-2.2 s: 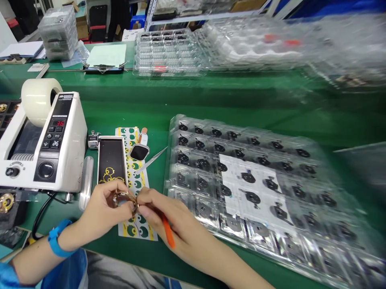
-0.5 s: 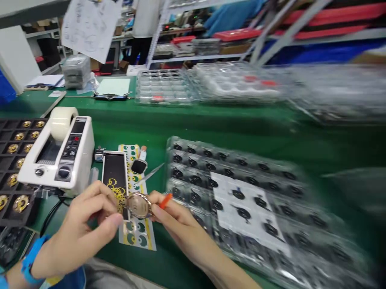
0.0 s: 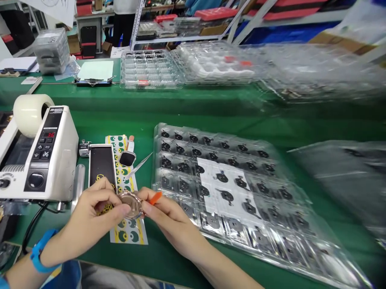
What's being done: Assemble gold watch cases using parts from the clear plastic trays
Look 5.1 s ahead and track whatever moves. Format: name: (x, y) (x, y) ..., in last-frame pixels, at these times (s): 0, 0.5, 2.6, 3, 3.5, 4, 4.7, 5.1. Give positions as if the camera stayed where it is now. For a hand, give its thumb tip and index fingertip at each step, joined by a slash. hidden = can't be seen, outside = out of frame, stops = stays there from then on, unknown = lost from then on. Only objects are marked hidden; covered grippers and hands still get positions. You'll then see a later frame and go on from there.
orange plastic stick: (154, 199) (154, 200) (185, 196) (224, 213) (181, 216) (142, 223) (145, 227) (180, 220)
gold watch case: (130, 205) (130, 205) (211, 126) stops
gold watch case: hidden hidden (27, 224) (116, 187) (115, 184) (113, 185) (122, 194) (118, 199)
left hand: (126, 203)/(122, 220) (124, 201)/(119, 219) (14, 205)/(17, 205) (120, 182)/(119, 170) (114, 186)/(116, 169) (114, 184)/(115, 171) (124, 190)/(124, 179) (129, 201)/(127, 189)
right hand: (144, 200)/(140, 215) (142, 201)/(140, 217) (166, 187)/(147, 194) (209, 200)/(160, 198) (154, 203)/(145, 210) (148, 231)/(127, 226) (139, 223)/(123, 213) (171, 222)/(147, 202)

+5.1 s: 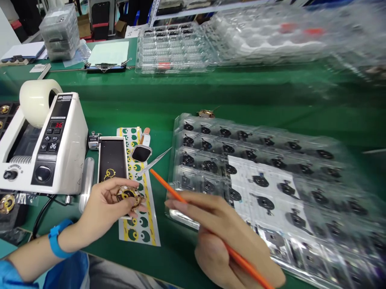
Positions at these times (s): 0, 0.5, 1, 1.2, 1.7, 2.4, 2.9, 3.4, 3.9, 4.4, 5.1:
orange plastic stick: (210, 231) (176, 228) (165, 214) (177, 223) (159, 217) (214, 151) (173, 201) (188, 252) (184, 196) (180, 198) (169, 200)
gold watch case: (128, 197) (131, 198) (137, 204) (133, 194) (107, 172) (118, 183) (131, 189) (135, 199) (140, 192) stops
black round disc part with flex tab: hidden hidden hidden hidden hidden hidden (144, 204) (142, 208) (142, 194) (141, 196) (139, 195)
left hand: (142, 200)/(141, 187) (140, 205)/(145, 187) (136, 211)/(150, 188) (131, 204)/(142, 182) (112, 179)/(111, 162) (119, 192)/(122, 173) (139, 203)/(141, 209) (142, 204)/(142, 213) (135, 203)/(145, 177) (135, 206)/(144, 179) (139, 201)/(145, 186)
right hand: (196, 231)/(166, 206) (150, 205)/(144, 203) (150, 197)/(146, 203) (151, 205)/(152, 216) (149, 208)/(136, 206) (194, 158)/(184, 161) (139, 201)/(153, 211) (161, 209)/(138, 215) (149, 192)/(152, 202) (148, 191)/(149, 201) (145, 190)/(145, 199)

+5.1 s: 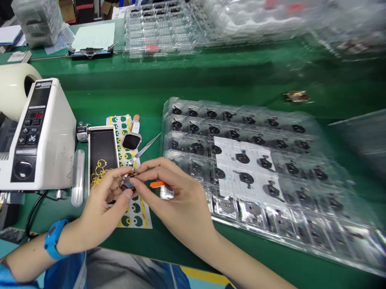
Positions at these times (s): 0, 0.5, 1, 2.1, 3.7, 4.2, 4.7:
orange plastic stick: (157, 185) (146, 181) (168, 235) (158, 205) (153, 197) (162, 196) (170, 195)
gold watch case: (128, 181) (126, 185) (123, 187) (122, 187) (126, 192) (131, 191) (137, 189)
left hand: (129, 189)/(133, 173) (132, 184)/(126, 177) (127, 185)/(108, 180) (121, 190)/(129, 180) (119, 191)/(131, 183) (1, 204)/(39, 203) (38, 223)/(42, 247)
right hand: (133, 178)/(134, 186) (133, 179)/(138, 190) (139, 207)/(128, 211) (130, 187)/(126, 186) (127, 184)/(135, 207) unknown

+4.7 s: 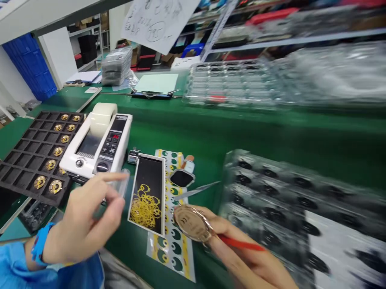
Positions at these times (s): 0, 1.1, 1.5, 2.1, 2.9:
orange plastic stick: (238, 244) (216, 229) (225, 221) (223, 230) (216, 223)
gold watch case: (192, 222) (195, 212) (195, 209) (191, 226) (183, 209)
left hand: (121, 201)/(124, 216) (183, 226)/(171, 240) (167, 196)/(160, 204) (211, 276)/(225, 233) (194, 210)/(183, 205)
right hand: (210, 236)/(194, 235) (204, 224)/(201, 242) (211, 220)/(204, 235) (202, 230)/(175, 220) (185, 213)/(184, 220)

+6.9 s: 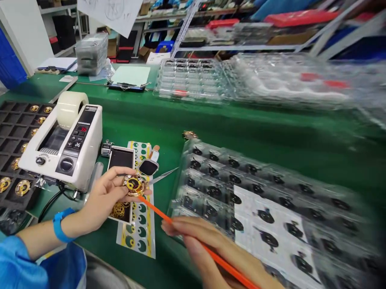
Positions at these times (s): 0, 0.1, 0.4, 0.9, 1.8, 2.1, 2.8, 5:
orange plastic stick: (196, 242) (194, 239) (153, 230) (182, 233) (227, 247) (159, 225) (161, 224) (211, 213)
gold watch case: (133, 185) (134, 185) (132, 187) (138, 193) (131, 203) (137, 199) (139, 203) (132, 190)
left hand: (135, 185)/(138, 175) (134, 186)/(137, 176) (132, 186)/(136, 176) (145, 195)/(143, 182) (143, 207)/(140, 201) (140, 208)/(147, 194) (136, 209)/(148, 192) unknown
right hand: (179, 232)/(164, 226) (177, 230)/(163, 225) (161, 240)/(139, 231) (166, 219)/(152, 209) (203, 230)/(173, 218) (148, 206)/(144, 205) (149, 207)/(149, 217) (140, 208)/(138, 200)

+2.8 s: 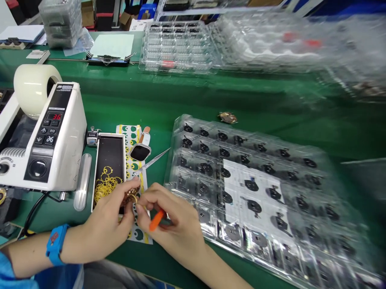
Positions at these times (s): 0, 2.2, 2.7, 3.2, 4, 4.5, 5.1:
orange plastic stick: (157, 220) (207, 197) (248, 216) (192, 197) (172, 197) (158, 198) (192, 260)
gold watch case: (131, 198) (130, 188) (133, 205) (139, 195) (140, 198) (136, 196) (132, 196)
black round disc part with flex tab: hidden hidden (161, 226) (144, 195) (140, 198) (135, 190) (132, 193)
right hand: (143, 201)/(143, 213) (133, 206)/(130, 196) (186, 221)/(165, 217) (152, 192)/(155, 205) (149, 192)/(150, 205) (146, 192)/(145, 191) (154, 221)/(148, 220)

